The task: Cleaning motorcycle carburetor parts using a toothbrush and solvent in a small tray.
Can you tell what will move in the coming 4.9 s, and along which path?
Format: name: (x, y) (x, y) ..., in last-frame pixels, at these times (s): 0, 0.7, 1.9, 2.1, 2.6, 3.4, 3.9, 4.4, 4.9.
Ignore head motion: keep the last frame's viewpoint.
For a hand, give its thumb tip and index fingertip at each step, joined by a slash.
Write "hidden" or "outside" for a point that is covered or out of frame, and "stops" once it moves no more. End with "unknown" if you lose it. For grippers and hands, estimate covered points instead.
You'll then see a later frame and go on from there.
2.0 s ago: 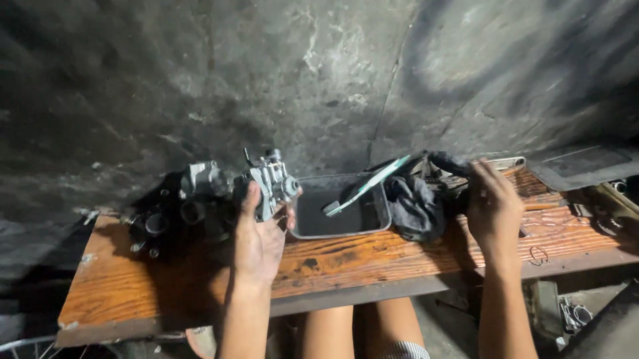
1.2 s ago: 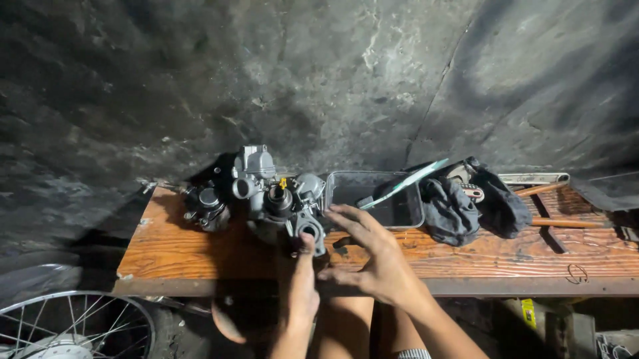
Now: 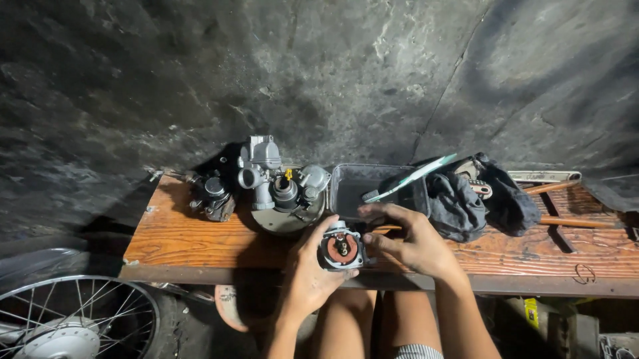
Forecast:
carburetor body with orange float: (342, 248) (336, 237) (358, 242) (361, 240) (373, 239) (369, 243) (343, 247) stops
left hand: (359, 274)/(336, 217) (352, 264)/(318, 205) (349, 260)/(346, 244) (350, 260)/(346, 245) (330, 259)/(324, 239) (324, 253)/(325, 235) (362, 283)/(325, 225) (355, 270)/(328, 218) (343, 276)/(338, 234)
right hand: (364, 239)/(358, 212) (356, 241)/(348, 226) (360, 243)/(359, 217) (361, 267)/(361, 218) (383, 263)/(377, 220) (384, 248)/(364, 217) (354, 237)/(351, 233) (340, 231)/(354, 224) (341, 231)/(344, 223)

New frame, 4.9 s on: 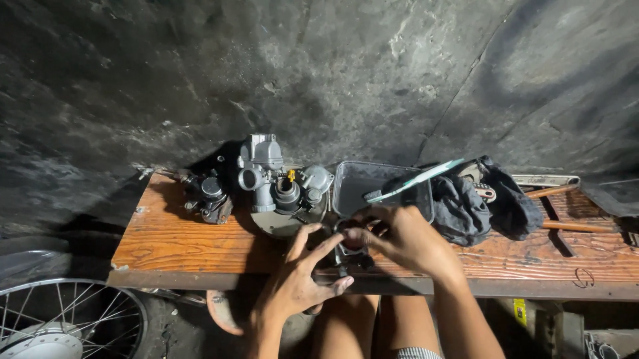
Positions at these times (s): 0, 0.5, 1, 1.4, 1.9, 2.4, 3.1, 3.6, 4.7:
carburetor body with orange float: (350, 247) (354, 249) (345, 243) (342, 243) (341, 235) (342, 235) (354, 245) (353, 245) (335, 171)
silver carburetor float bowl: (316, 182) (316, 181) (316, 177) (346, 172) (379, 171) (386, 173) (385, 173) (386, 171) (400, 167)
left hand: (348, 281)/(343, 237) (349, 282)/(347, 238) (343, 280)/(330, 238) (340, 278)/(324, 234) (336, 263)/(323, 223) (332, 263)/(329, 215) (346, 268)/(349, 220) (354, 268)/(353, 219) (335, 195)/(337, 152)
right hand: (348, 235)/(350, 226) (328, 208)/(298, 165) (324, 207)/(307, 165) (355, 195)/(342, 146) (397, 199)/(371, 147) (401, 199)/(377, 152) (398, 201)/(375, 153) (397, 200)/(377, 153) (400, 199)/(395, 145)

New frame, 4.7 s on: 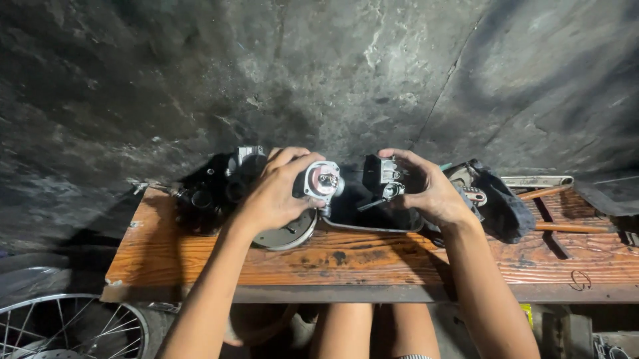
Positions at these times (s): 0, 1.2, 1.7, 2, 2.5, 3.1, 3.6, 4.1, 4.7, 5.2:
carburetor body with orange float: (321, 183) (310, 176) stops
silver carburetor float bowl: (384, 177) (383, 178) (379, 176) (370, 176) (372, 186) (369, 185) (366, 188) (365, 193) (372, 196) (373, 196)
green and white toothbrush: (404, 187) (404, 187) (404, 187) (404, 187) (404, 187) (406, 181) (415, 176) (401, 187) (410, 192) (407, 193)
left hand: (322, 207)/(323, 164) (306, 197)/(306, 167) (340, 211)/(339, 143) (373, 211)/(368, 134) (377, 217)/(362, 144) (382, 207)/(366, 167) (377, 205)/(360, 166) (381, 209)/(359, 172) (387, 216)/(367, 175) (386, 214)/(368, 177)
right hand: (388, 208)/(381, 154) (387, 208)/(382, 157) (383, 206)/(376, 153) (384, 208)/(369, 141) (405, 213)/(380, 162) (410, 185)/(420, 182) (433, 187)/(432, 172) (420, 195)/(412, 183) (430, 203)/(422, 188) (421, 198)/(416, 186)

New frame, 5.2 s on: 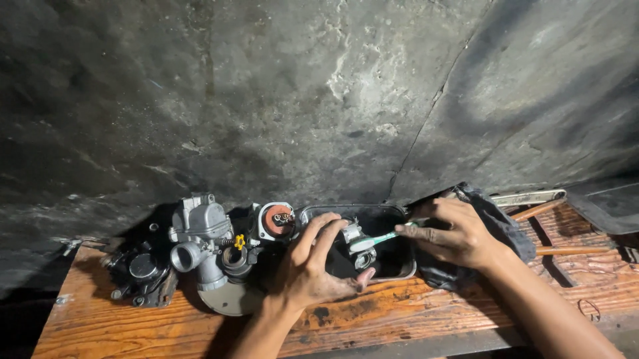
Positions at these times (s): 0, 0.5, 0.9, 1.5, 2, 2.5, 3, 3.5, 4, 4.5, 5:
green and white toothbrush: (391, 235) (396, 240) (405, 238) (409, 234) (421, 234) (431, 239) (431, 245) (436, 243) (440, 229) (436, 236) (421, 263)
right hand: (408, 239)/(401, 226) (405, 239)/(402, 226) (409, 243)/(403, 228) (408, 239)/(402, 226) (406, 237)/(400, 223) (409, 237)/(401, 224) (404, 243)/(398, 230) (408, 242)/(397, 230) (405, 237)/(397, 224) (410, 273)/(425, 231) (403, 278)/(415, 251)

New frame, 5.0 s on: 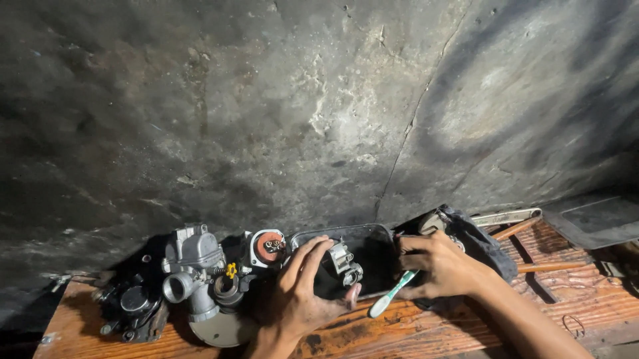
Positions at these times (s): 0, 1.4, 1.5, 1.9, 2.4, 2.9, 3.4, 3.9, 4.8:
green and white toothbrush: (403, 280) (379, 249) (379, 249) (379, 244) (383, 242) (379, 253) (384, 243) (385, 248) (390, 233)
left hand: (357, 282)/(331, 242) (354, 276)/(339, 244) (352, 274)/(338, 243) (357, 275)/(338, 241) (355, 277)/(334, 238) (365, 285)/(341, 242) (363, 281)/(341, 242) (365, 283)/(340, 242) (362, 284)/(343, 254)
right hand: (396, 299)/(406, 272) (401, 251)/(394, 246) (400, 253)/(389, 244) (396, 247)/(402, 245) (398, 247)/(389, 236) (396, 253)/(386, 244) (402, 243)/(391, 234) (403, 246)/(393, 237) (406, 234)/(396, 225)

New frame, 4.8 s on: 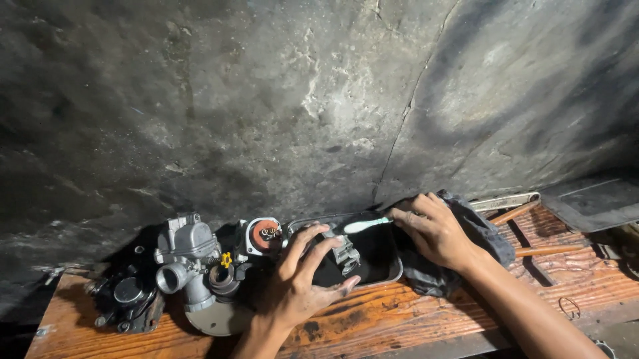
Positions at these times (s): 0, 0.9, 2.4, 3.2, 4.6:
left hand: (356, 272)/(337, 242) (354, 276)/(329, 226) (356, 274)/(335, 240) (354, 274)/(335, 242) (350, 269)/(324, 238)

